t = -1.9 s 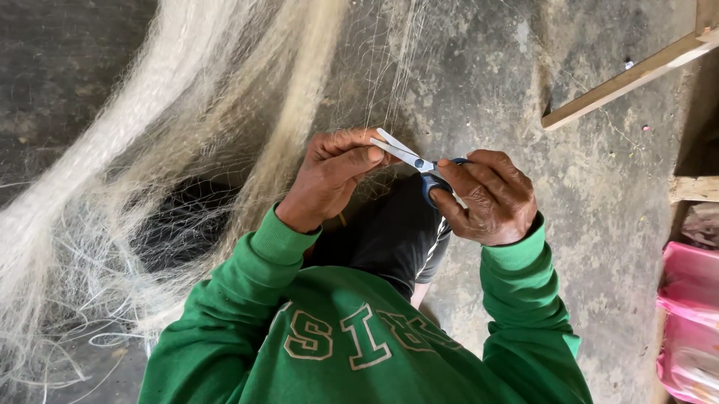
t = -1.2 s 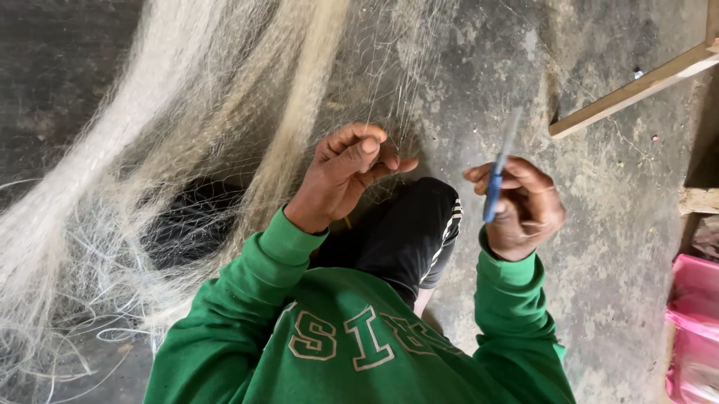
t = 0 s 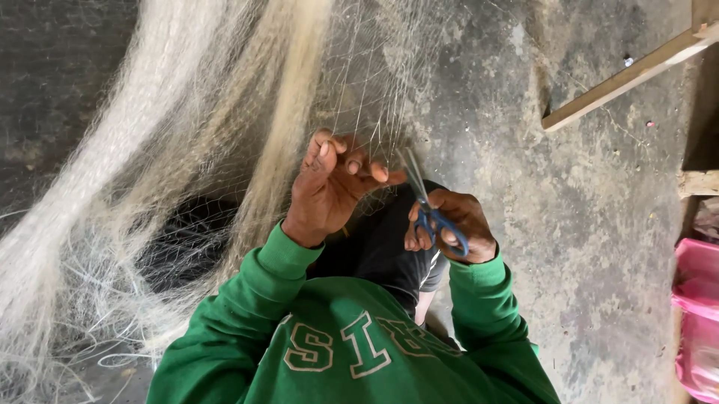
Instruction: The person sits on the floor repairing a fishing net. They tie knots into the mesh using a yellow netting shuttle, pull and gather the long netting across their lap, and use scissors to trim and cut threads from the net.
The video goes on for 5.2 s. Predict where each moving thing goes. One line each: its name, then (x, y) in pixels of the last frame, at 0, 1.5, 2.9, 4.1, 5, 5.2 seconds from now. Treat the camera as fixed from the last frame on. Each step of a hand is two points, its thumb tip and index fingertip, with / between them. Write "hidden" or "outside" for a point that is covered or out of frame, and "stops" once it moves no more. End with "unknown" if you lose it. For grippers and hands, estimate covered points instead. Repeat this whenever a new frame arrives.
blue-handled scissors: (425, 205) (423, 189) (475, 105) (493, 121) (479, 124) (476, 122)
white nylon fishing net: (202, 146) (210, 144) (183, 137) (172, 109) (162, 112) (161, 110)
left hand: (329, 148)/(338, 152) (330, 149)/(342, 152) (317, 149)/(333, 150) (326, 107)/(326, 104) (352, 85)/(350, 90) (353, 80)/(349, 88)
right hand: (451, 241)/(417, 215) (454, 209)/(426, 199) (487, 141)/(451, 117) (509, 162)/(462, 134) (498, 163)/(452, 138) (496, 161)/(450, 135)

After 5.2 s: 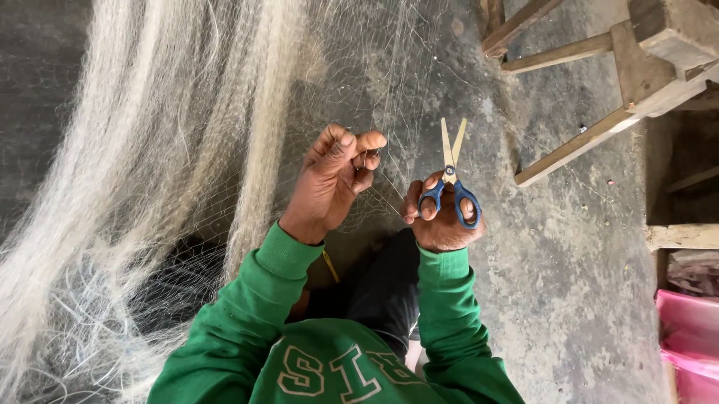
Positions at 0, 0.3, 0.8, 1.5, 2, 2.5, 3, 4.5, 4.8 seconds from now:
blue-handled scissors: (449, 174) (449, 173) (470, 175) (475, 177) (468, 175) (463, 176) (468, 177) (430, 199) (429, 198)
left hand: (349, 138)/(346, 144) (345, 133)/(344, 141) (322, 127)/(327, 137) (325, 141)/(328, 150) (326, 148)/(328, 155) (326, 145)/(328, 151) (327, 148)/(329, 150) (345, 165)/(348, 170) (347, 167)/(350, 171)
right hand: (467, 205)/(429, 184) (467, 204)/(430, 182) (483, 208)/(449, 183) (487, 210)/(454, 186) (480, 208)/(446, 184) (477, 209)/(442, 185) (480, 209)/(446, 186) (447, 227)/(427, 201) (445, 224)/(427, 200)

